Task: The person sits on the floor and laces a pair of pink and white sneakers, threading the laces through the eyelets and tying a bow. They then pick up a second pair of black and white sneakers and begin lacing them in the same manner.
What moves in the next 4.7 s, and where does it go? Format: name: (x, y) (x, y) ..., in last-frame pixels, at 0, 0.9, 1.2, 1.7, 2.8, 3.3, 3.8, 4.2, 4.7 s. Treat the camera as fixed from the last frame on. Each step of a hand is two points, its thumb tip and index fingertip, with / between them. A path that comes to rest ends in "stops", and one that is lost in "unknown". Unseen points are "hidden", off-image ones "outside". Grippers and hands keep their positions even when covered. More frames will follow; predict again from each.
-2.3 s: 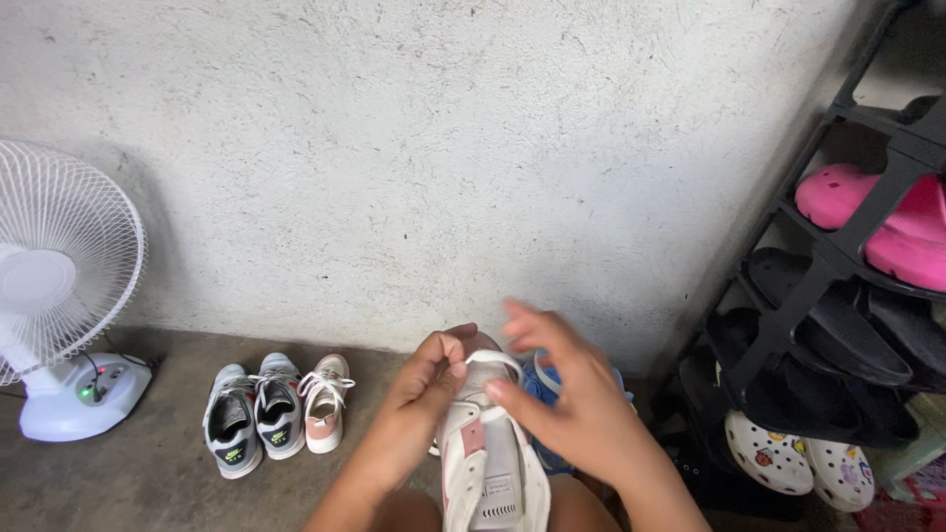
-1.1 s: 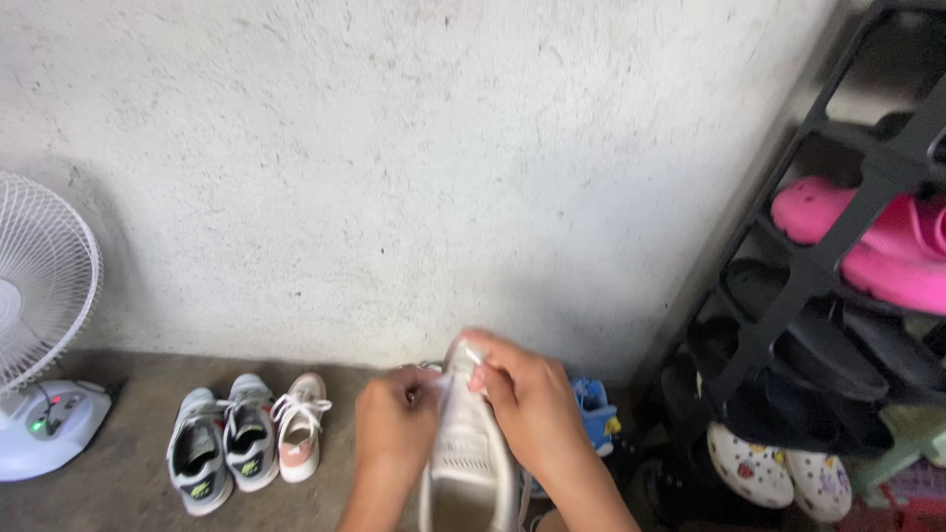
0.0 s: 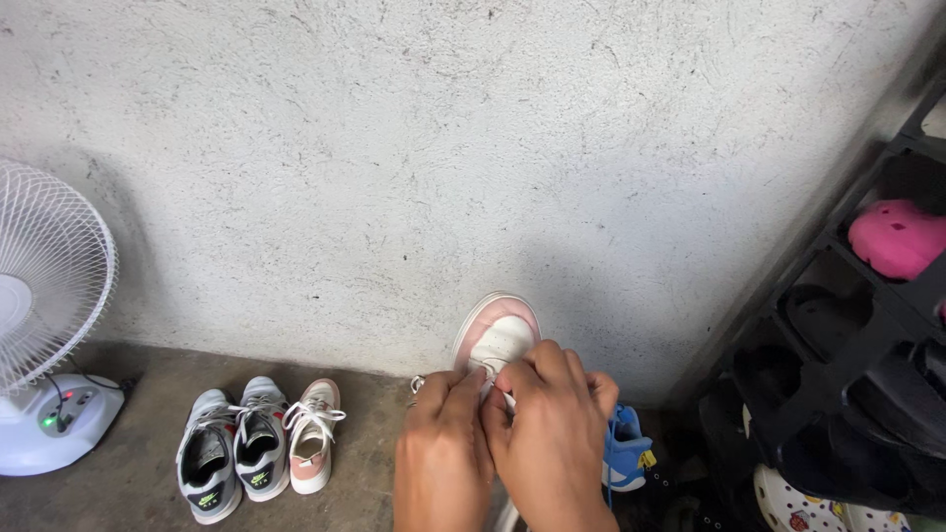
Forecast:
pink and white sneaker: (491, 392) (531, 416) (512, 427) (556, 446) outside outside stops
white shoelace: (494, 381) (507, 376) (518, 396) (443, 378) (487, 488) (377, 497) (416, 487) outside outside
left hand: (476, 397)/(475, 367) (484, 391)/(493, 353) (481, 375)/(482, 363) (326, 343)/(352, 358) (485, 491)/(438, 461) (226, 393)/(276, 374) (263, 398)/(300, 388) (431, 355)/(448, 345) (285, 91)/(301, 77)
right hand: (493, 394)/(500, 386) (512, 374)/(539, 315) (528, 363)/(532, 323) (550, 350)/(544, 345) (492, 452)/(479, 431) (559, 487)/(550, 431) (573, 482)/(561, 481) (674, 469)/(647, 460) (755, 362)/(749, 353)

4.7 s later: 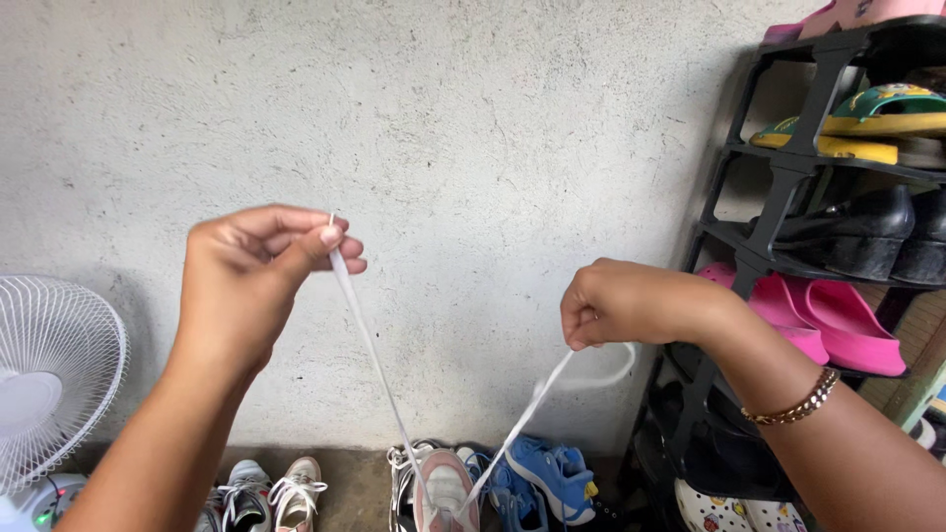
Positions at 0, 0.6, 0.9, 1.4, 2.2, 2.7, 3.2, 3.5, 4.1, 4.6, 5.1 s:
pink and white sneaker: (446, 495) (446, 495) (446, 495) (446, 495) (446, 495) (446, 495) (446, 495) (446, 495) (452, 518) stops
white shoelace: (443, 443) (474, 352) (469, 350) (462, 332) (478, 329) (493, 297) (504, 363) (478, 452) outside (423, 508) (434, 481)
left hand: (339, 238)/(345, 233) (482, 234)/(479, 229) (481, 212)/(478, 213) (474, 189)/(472, 190) (515, 186)/(510, 187) (528, 149)/(516, 157) (499, 400)/(507, 381) (473, 374)/(479, 376) (456, 505)/(448, 473) (386, 467)/(392, 471) (435, 483)/(438, 469)
right hand: (569, 346)/(570, 344) (507, 269)/(510, 265) (506, 229)/(506, 238) (493, 206)/(486, 203) (509, 149)/(507, 153) (536, 81)/(538, 96) (499, 240)/(500, 245) (456, 339)/(456, 339) (466, 485)/(466, 482) (466, 499)/(465, 493) (459, 494)/(454, 485)

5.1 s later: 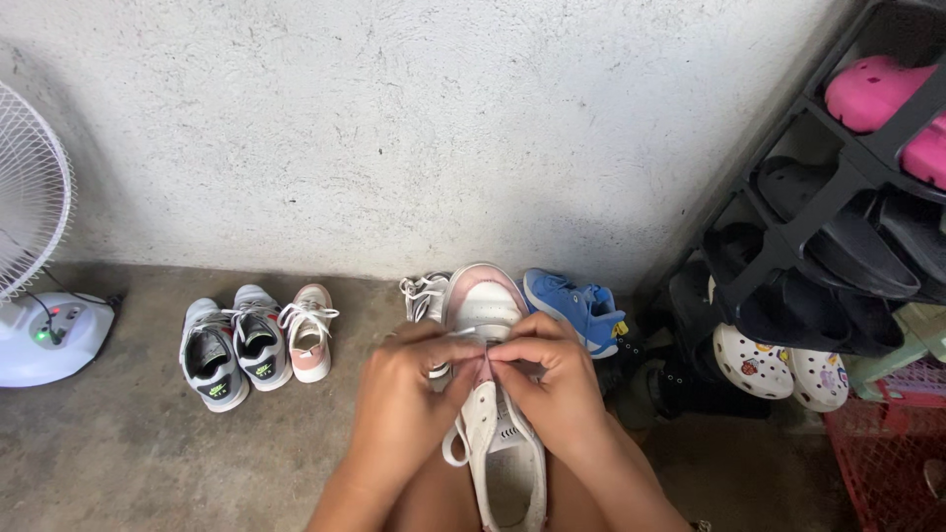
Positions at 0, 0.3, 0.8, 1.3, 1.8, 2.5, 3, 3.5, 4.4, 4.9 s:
white shoelace: (467, 355) (463, 349) (420, 366) (500, 365) (513, 355) (411, 379) (483, 358) (491, 349) (467, 359) (319, 314)
left hand: (470, 360)/(475, 343) (466, 371)/(464, 356) (261, 363)/(272, 357) (443, 393)/(431, 358) (479, 377)/(471, 359) (138, 459)/(131, 452) (444, 395)/(435, 370) (490, 388)/(477, 375) (449, 337)/(456, 344) (30, 226)/(41, 236)
right hand: (498, 367)/(492, 357) (498, 367)/(493, 354) (546, 355)/(544, 330) (529, 353)/(530, 322) (550, 355)/(552, 339) (543, 347)/(533, 338) (513, 394)/(524, 339) (539, 391)/(530, 361) (538, 390)/(529, 320) (533, 391)/(524, 354)

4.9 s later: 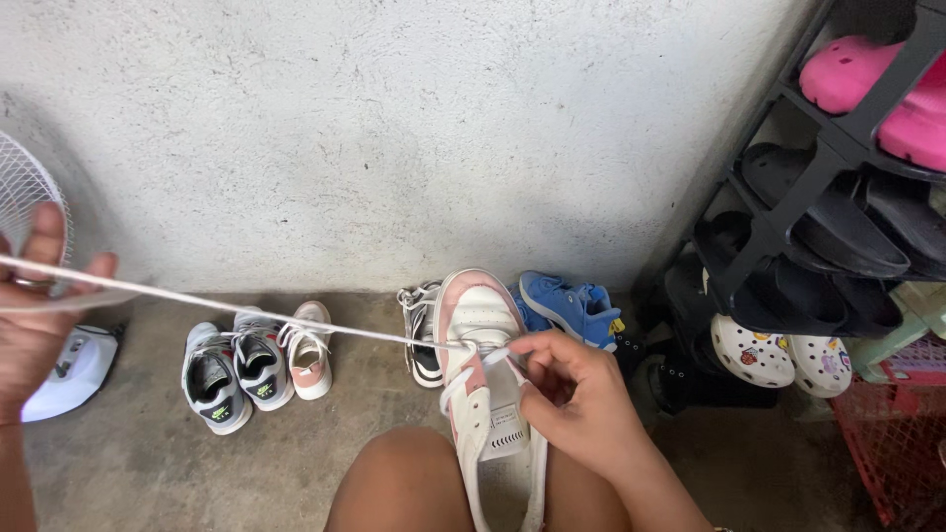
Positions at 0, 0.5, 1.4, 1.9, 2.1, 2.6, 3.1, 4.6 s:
white shoelace: (310, 325) (372, 336) (515, 360) (531, 373) (516, 369) (515, 365) (509, 358) (507, 355)
right hand: (522, 393)/(512, 356) (527, 387)/(522, 351) (543, 388)/(528, 366) (544, 387)/(526, 369) (544, 387)/(524, 367) (540, 384)/(521, 363) (538, 381)/(522, 360) (593, 374)/(588, 341)

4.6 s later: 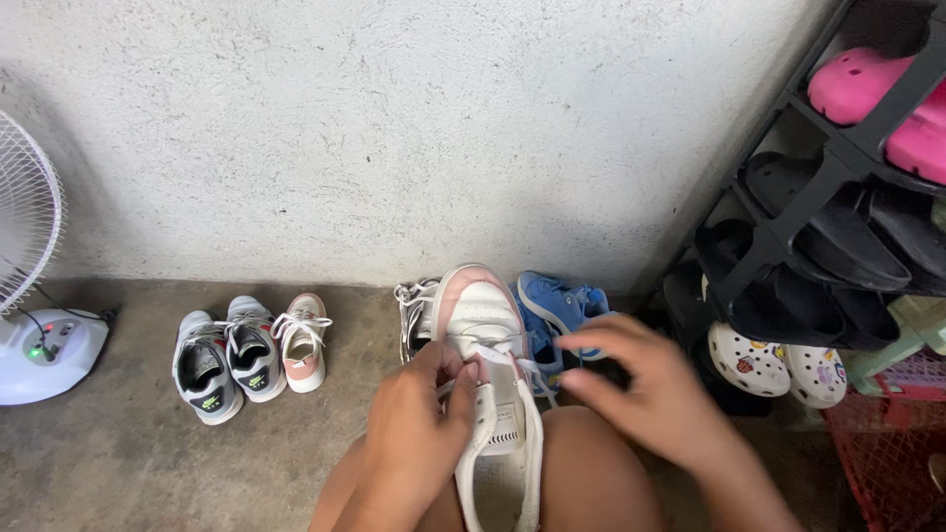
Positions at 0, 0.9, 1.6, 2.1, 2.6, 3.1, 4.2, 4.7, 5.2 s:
pink and white sneaker: (491, 399) (486, 402) (486, 402) (486, 402) (496, 393) (482, 431) (479, 457) (453, 471) (465, 462)
white shoelace: (503, 359) (485, 367) (487, 366) (525, 376) (523, 353) (519, 419) (544, 448) (445, 451) (448, 452)
left hand: (471, 372)/(457, 382) (372, 398)/(377, 403) (102, 354)/(118, 343) (388, 336)/(369, 311) (501, 477)/(434, 318) (442, 447)/(414, 395) (469, 512)/(421, 498) (333, 359)/(325, 313) (447, 500)/(443, 468)
right hand: (588, 380)/(584, 348) (628, 388)/(610, 384) (823, 320)/(792, 317) (632, 274)/(620, 254) (532, 366)/(527, 314) (529, 467)/(528, 413) (555, 435)/(538, 404) (492, 441)/(487, 452) (483, 487)/(490, 480)

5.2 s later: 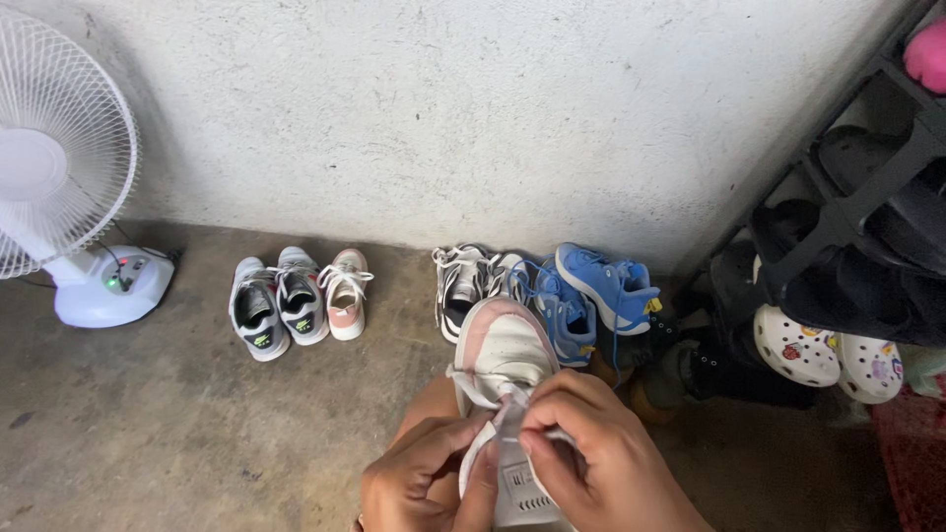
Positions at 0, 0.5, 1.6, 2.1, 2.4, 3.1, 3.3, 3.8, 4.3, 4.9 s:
white shoelace: (495, 399) (501, 386) hidden (502, 394) (483, 399) (507, 390) (504, 405) (502, 407) (477, 406) (392, 366)
left hand: (489, 446)/(487, 416) (475, 427)/(495, 401) unknown
right hand: (527, 436)/(534, 429) (522, 409)/(531, 400) (554, 394)/(551, 380) (556, 411)/(557, 383) (563, 437)/(552, 390) (530, 428)/(534, 415) (525, 432)/(533, 421) (541, 434)/(548, 414) (554, 459)/(579, 436) (575, 446)/(574, 430)

